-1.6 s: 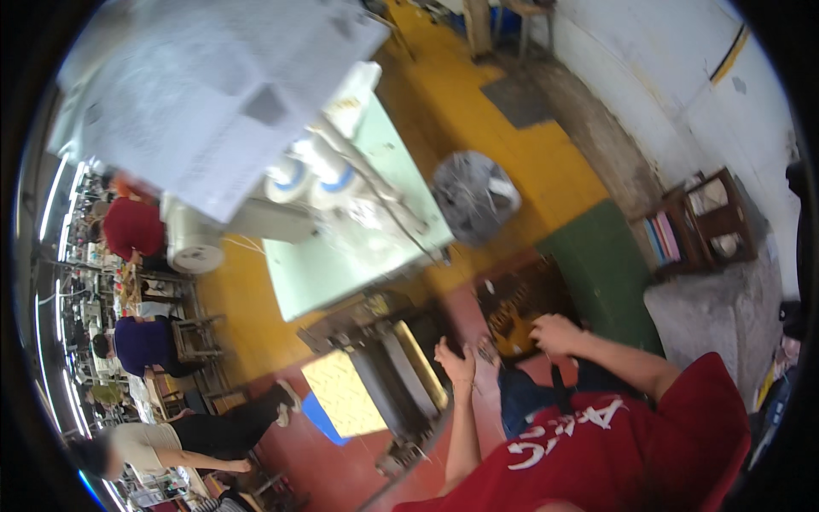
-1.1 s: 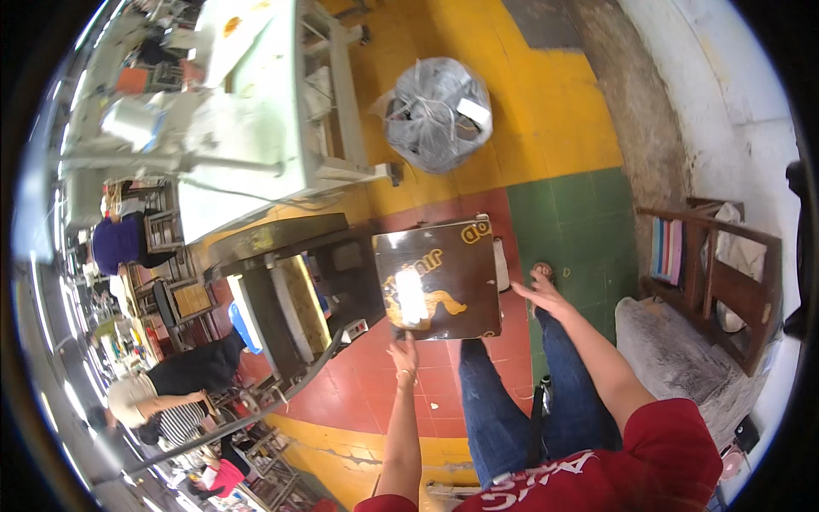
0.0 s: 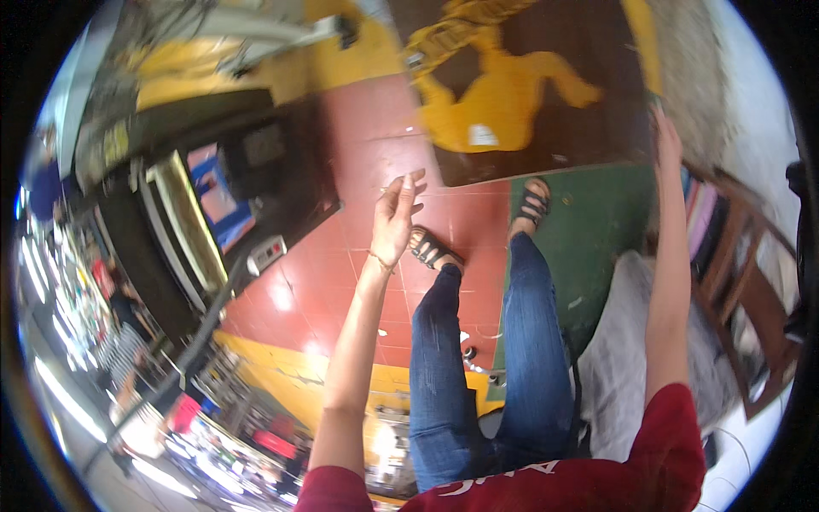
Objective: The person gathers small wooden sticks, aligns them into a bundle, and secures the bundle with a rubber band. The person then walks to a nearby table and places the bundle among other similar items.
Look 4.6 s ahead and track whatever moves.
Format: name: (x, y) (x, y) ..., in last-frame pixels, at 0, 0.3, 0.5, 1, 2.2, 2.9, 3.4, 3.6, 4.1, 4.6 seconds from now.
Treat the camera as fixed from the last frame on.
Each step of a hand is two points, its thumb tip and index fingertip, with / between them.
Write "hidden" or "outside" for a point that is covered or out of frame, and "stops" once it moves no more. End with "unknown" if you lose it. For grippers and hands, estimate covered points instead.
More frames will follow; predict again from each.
brown stool with yellow print: (525, 83) (531, 55) stops
handful of yellow rubber bands: hidden hidden hidden hidden hidden hidden (350, 181) (354, 180) (367, 179) (381, 178)
left hand: (408, 182)/(412, 176) (385, 196)/(373, 197) (389, 178)/(372, 184) (380, 174)/(375, 174) (336, 148)/(338, 151) (326, 120)/(321, 121) (340, 178)/(346, 179) (337, 160)/(341, 170) (334, 148)/(337, 149) (382, 170)/(389, 171)
right hand: (655, 112)/(651, 108) (588, 210)/(590, 213) (589, 200)/(597, 205) (461, 174)/(461, 168) (384, 65)/(391, 61) (385, 105)/(385, 108) (395, 146)/(400, 152) (387, 166)/(393, 159) (392, 167)/(396, 166) (388, 197)/(386, 185)

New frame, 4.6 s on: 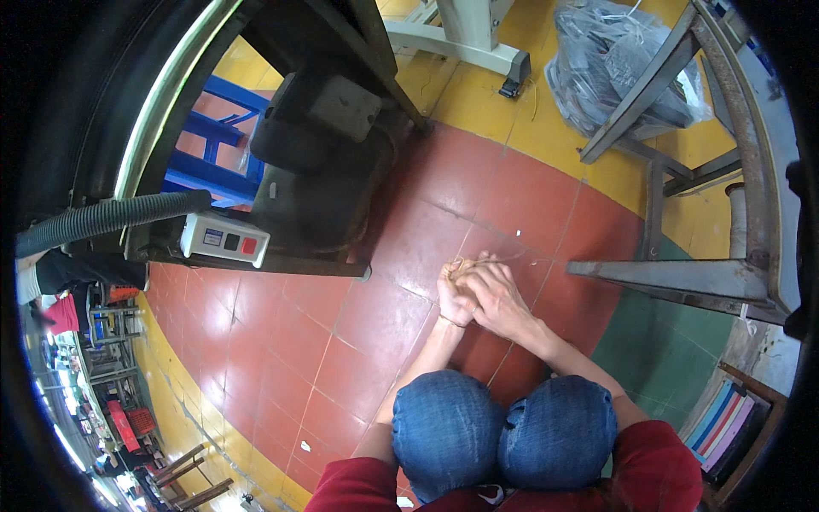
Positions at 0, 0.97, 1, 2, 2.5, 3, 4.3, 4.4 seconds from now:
left hand: (459, 260)/(469, 267) (434, 251)/(431, 270) (430, 247)/(428, 269) (531, 223)/(568, 238) unknown
right hand: (457, 300)/(463, 282) (525, 206)/(535, 187) (526, 198)/(541, 175) (628, 399)/(640, 295) unknown

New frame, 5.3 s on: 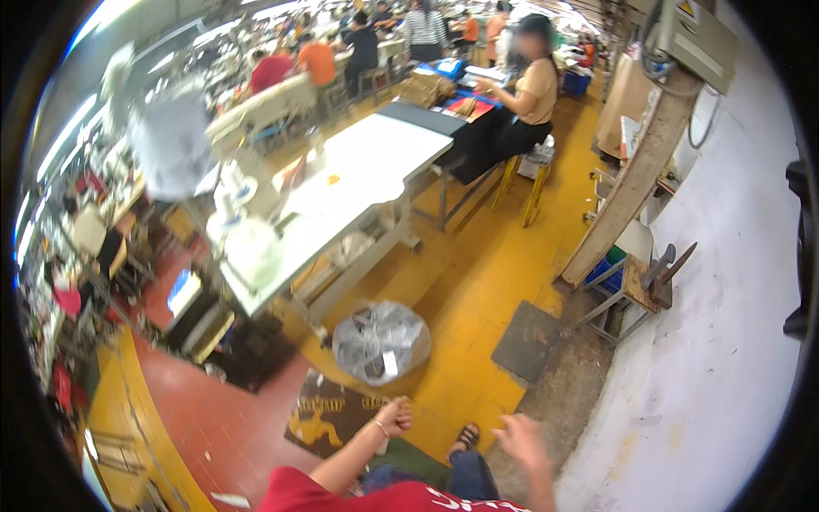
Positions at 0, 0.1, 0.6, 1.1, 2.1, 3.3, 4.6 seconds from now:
handful of yellow rubber bands: (404, 412) (426, 395) (361, 265) (327, 184) (339, 177) (339, 177) (333, 183)
left hand: (406, 396)/(399, 407) (426, 380)/(420, 394) (356, 261)/(351, 280) (320, 199)/(317, 211) (378, 289)/(370, 296) (417, 285)/(405, 289) (337, 193)/(323, 193)
right hand: (492, 430)/(502, 419) (551, 410)/(560, 400) (504, 292)/(503, 281) (474, 236)/(475, 231) (427, 10)/(411, 13) (447, 204)/(442, 199) (396, 193)/(401, 196)

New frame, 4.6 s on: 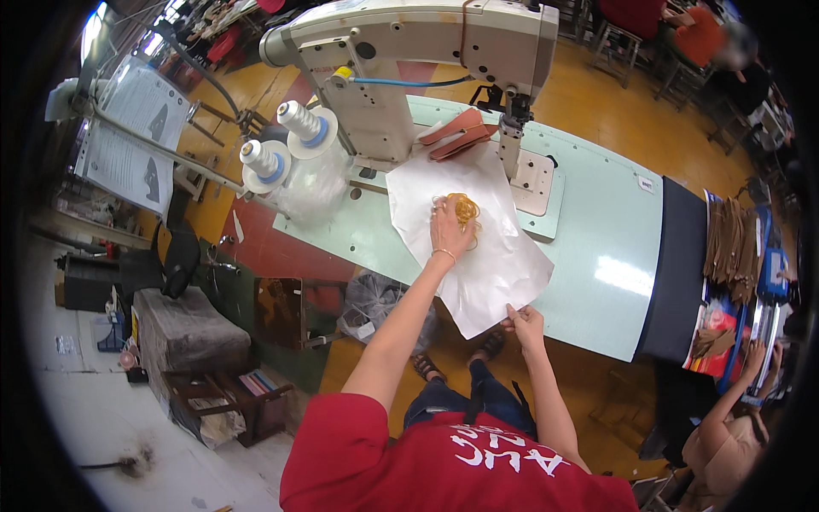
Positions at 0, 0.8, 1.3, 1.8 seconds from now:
left hand: (470, 219)/(457, 201) (460, 293)/(438, 275) (384, 421)/(389, 424) (314, 402)/(315, 402)
right hand: (509, 306)/(511, 313) (525, 328)/(523, 337) (468, 348)/(474, 341) (379, 362)/(386, 357)

